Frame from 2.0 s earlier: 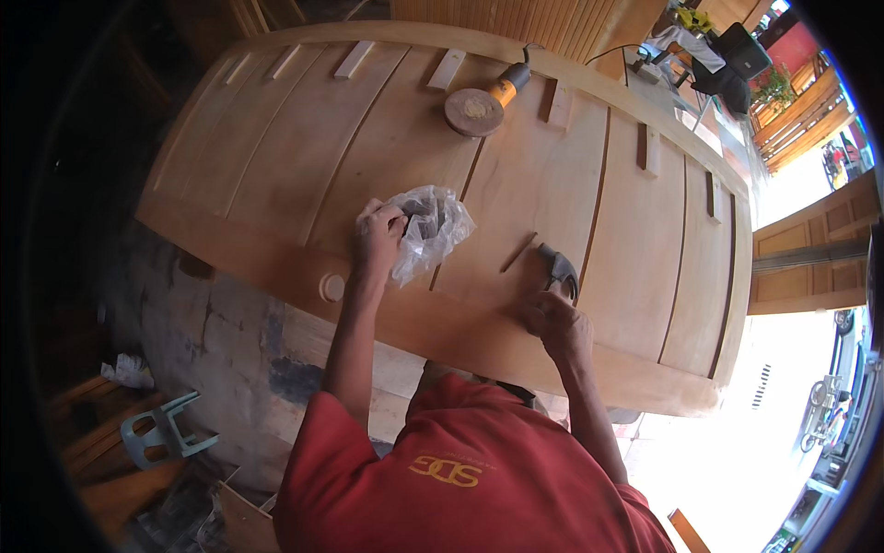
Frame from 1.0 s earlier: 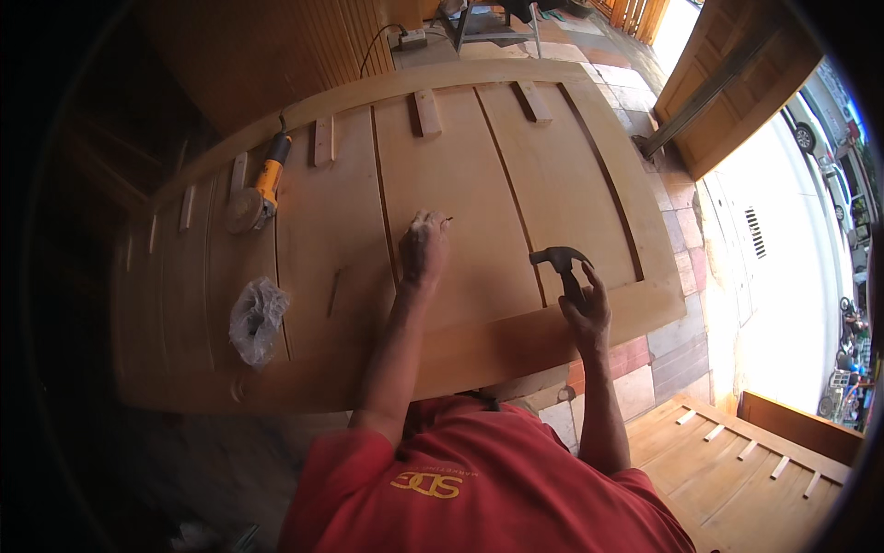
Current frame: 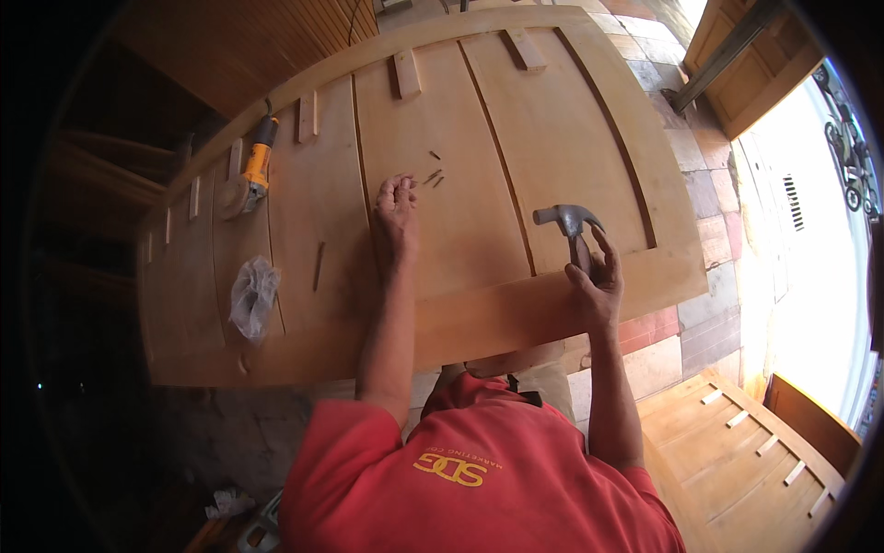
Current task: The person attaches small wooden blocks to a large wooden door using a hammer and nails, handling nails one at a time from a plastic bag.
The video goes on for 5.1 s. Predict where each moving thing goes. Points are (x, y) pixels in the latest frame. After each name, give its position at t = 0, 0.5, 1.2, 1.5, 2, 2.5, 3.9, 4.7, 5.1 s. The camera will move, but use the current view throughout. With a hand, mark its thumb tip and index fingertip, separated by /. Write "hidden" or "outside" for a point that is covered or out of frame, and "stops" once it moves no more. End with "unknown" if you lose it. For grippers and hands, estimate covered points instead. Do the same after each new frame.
claw hammer: (575, 231) (675, 351) (699, 364) (728, 321) (717, 209) (706, 155) (642, 64) (535, 36) (538, 34)
left hand: (408, 181)/(410, 177) (506, 231)/(500, 232) (506, 215)/(498, 221) (556, 140)/(547, 142) (549, 138)/(543, 143) (528, 97)/(523, 101) (512, 66)/(508, 67) stops
right hand: (567, 268)/(595, 227) (657, 372)/(665, 357) (688, 367)/(689, 375) (720, 327)/(722, 335) (716, 221)/(720, 224) (707, 168)/(714, 172) (657, 74)/(652, 81) (556, 46)/(552, 40) (558, 47)/(555, 41)

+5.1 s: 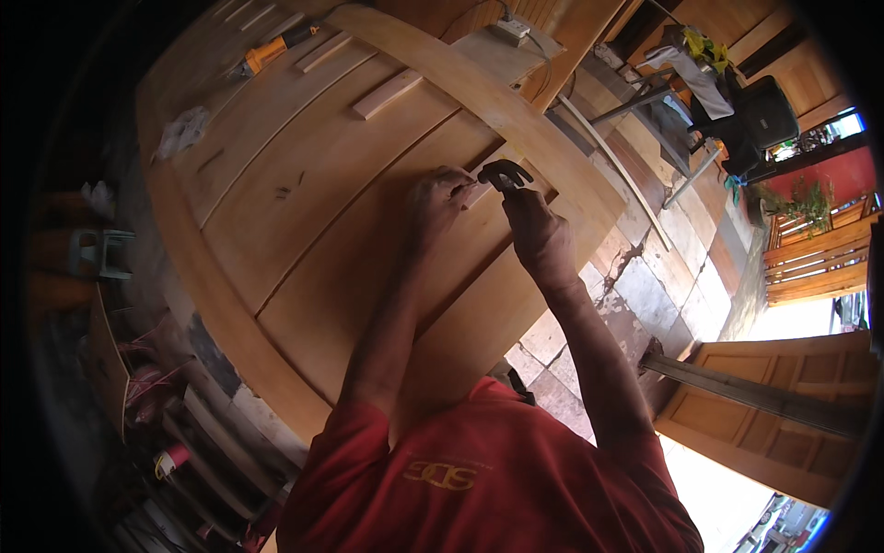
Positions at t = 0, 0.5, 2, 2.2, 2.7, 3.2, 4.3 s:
claw hammer: (506, 178) (498, 174) (509, 177) (499, 191) (515, 168) (488, 181) (504, 274)
left hand: (471, 186)/(466, 181) (470, 206)/(453, 184) (469, 206)/(451, 183) (470, 204)/(452, 184) (469, 207)/(450, 184) (473, 206)/(455, 185) (451, 218)/(435, 184)
right hand: (504, 209)/(514, 201) (502, 202)/(513, 191) (514, 206)/(521, 187) (508, 209)/(519, 188) (507, 195)/(519, 183) (494, 202)/(503, 185) (482, 300)/(485, 304)

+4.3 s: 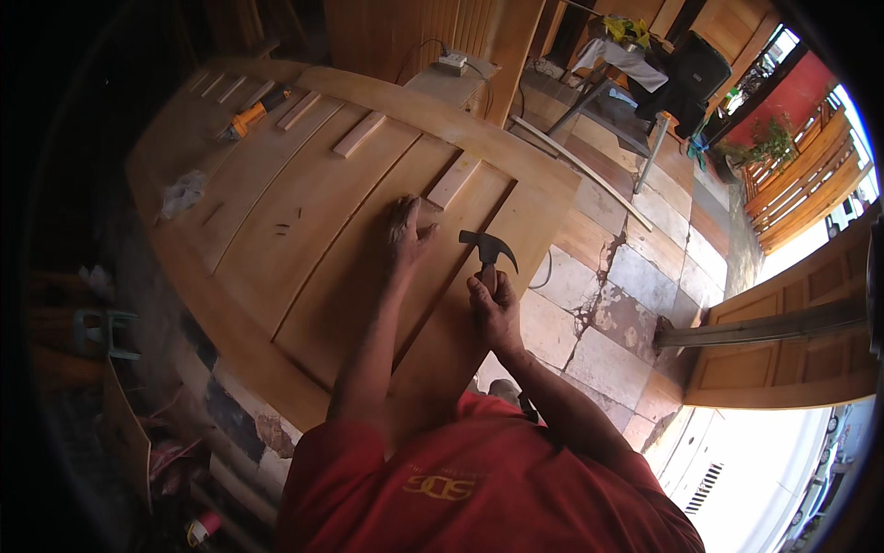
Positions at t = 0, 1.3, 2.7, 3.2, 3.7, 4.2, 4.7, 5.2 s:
claw hammer: (488, 254) (509, 278) (518, 312) (502, 356) (483, 350) (500, 349) (500, 356) (420, 263)
small nail: hidden hidden (282, 222) (305, 192) (330, 164) (355, 139) stops
left hand: (435, 226)/(415, 200) (362, 297)/(342, 266) (291, 220)/(292, 217) (277, 214)/(277, 213) (279, 216)/(284, 212) (362, 144)/(364, 143) stops
right hand: (473, 281)/(478, 286) (485, 294)/(491, 304) (489, 323)/(493, 332) (478, 352)/(477, 360) (462, 346)/(458, 358) (471, 355)/(471, 360) (471, 358)/(471, 363) (391, 270)/(405, 280)

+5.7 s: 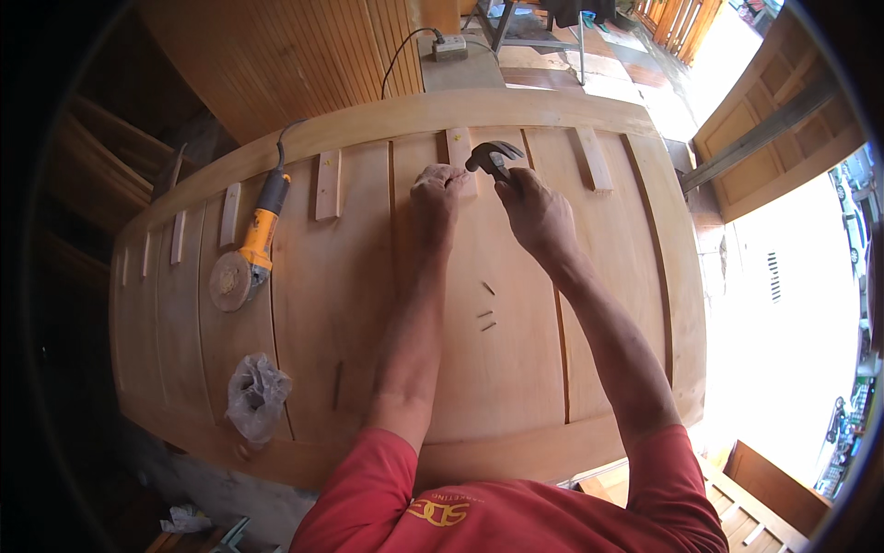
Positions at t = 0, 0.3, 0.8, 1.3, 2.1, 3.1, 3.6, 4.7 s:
claw hammer: (495, 159) (482, 159) (496, 135) (482, 166) (487, 155) (486, 153) (552, 214) (625, 347)
left hand: (464, 177)/(459, 175) (466, 178)/(460, 176) (452, 192)/(445, 190) (452, 198)/(447, 199) (454, 198)/(451, 197) (453, 199)/(450, 200) (450, 195)/(449, 196) (466, 276)/(459, 265)
right hand: (503, 185)/(513, 184) (490, 181)/(502, 180) (497, 166)/(506, 160) (492, 184)/(501, 179) (492, 182)/(503, 170) (484, 183)/(495, 177) (556, 237)/(553, 231) (615, 369)/(612, 359)

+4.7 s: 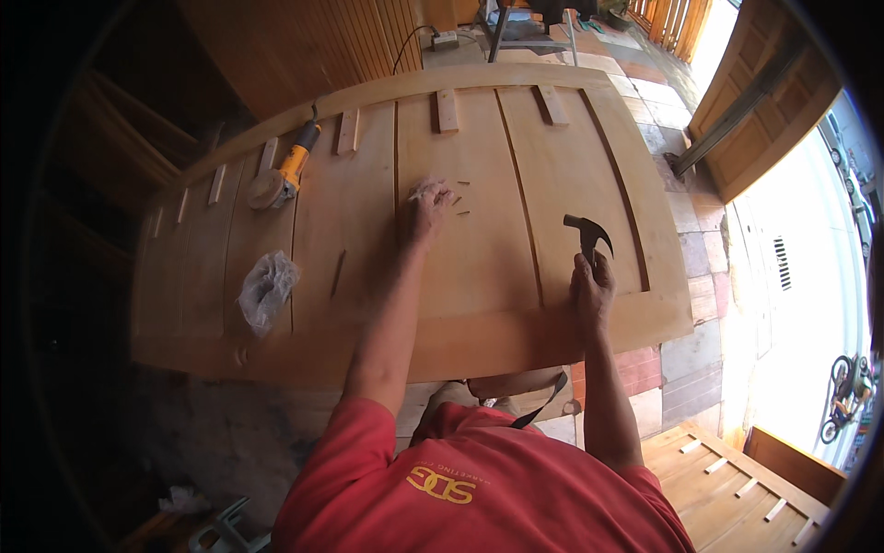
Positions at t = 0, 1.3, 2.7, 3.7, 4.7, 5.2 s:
orange angle grinder: (287, 169) (287, 169) (283, 159) (280, 177) (268, 184) (268, 184)
left hand: (450, 194)/(445, 188) (461, 217)/(461, 214) (289, 151)/(289, 148) (297, 176)/(299, 174) (364, 217)/(362, 218) (360, 213)/(362, 213)

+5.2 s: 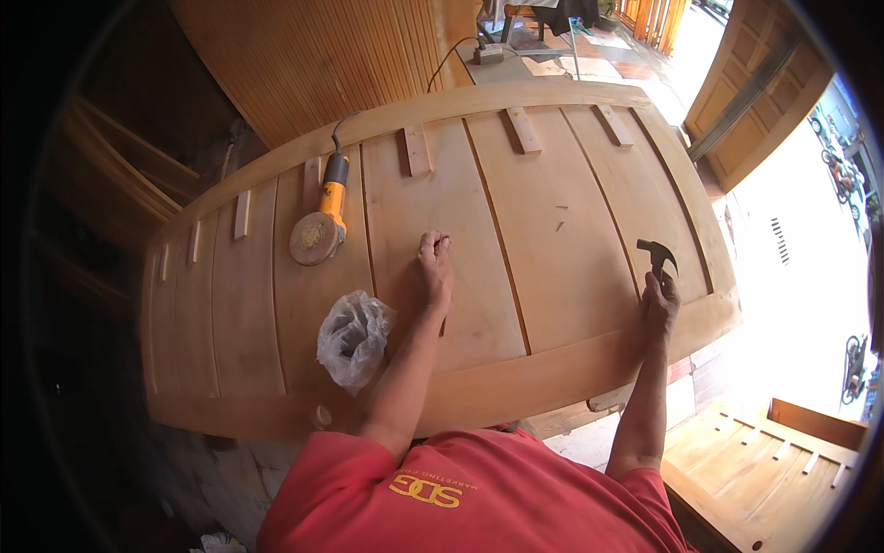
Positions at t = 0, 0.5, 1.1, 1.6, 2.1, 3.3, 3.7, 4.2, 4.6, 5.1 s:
claw hammer: (658, 259) (651, 258) (646, 259) (646, 258) (641, 255) (608, 241) (607, 238) (605, 239) (602, 237) (460, 145)
left hand: (444, 239)/(445, 238) (436, 234)/(436, 233) (433, 231)/(429, 232) (426, 227)/(429, 228) (426, 232)/(430, 225) (418, 203)/(416, 203) (417, 158)/(414, 157) stops
right hand: (651, 275)/(650, 272) (645, 275)/(644, 271) (636, 272)/(644, 269) (636, 273)/(641, 268) (633, 272)/(643, 268) (597, 259)/(603, 256) (598, 256)/(603, 254) (596, 258)/(602, 255) (592, 256)/(597, 251) (467, 170)/(475, 159)

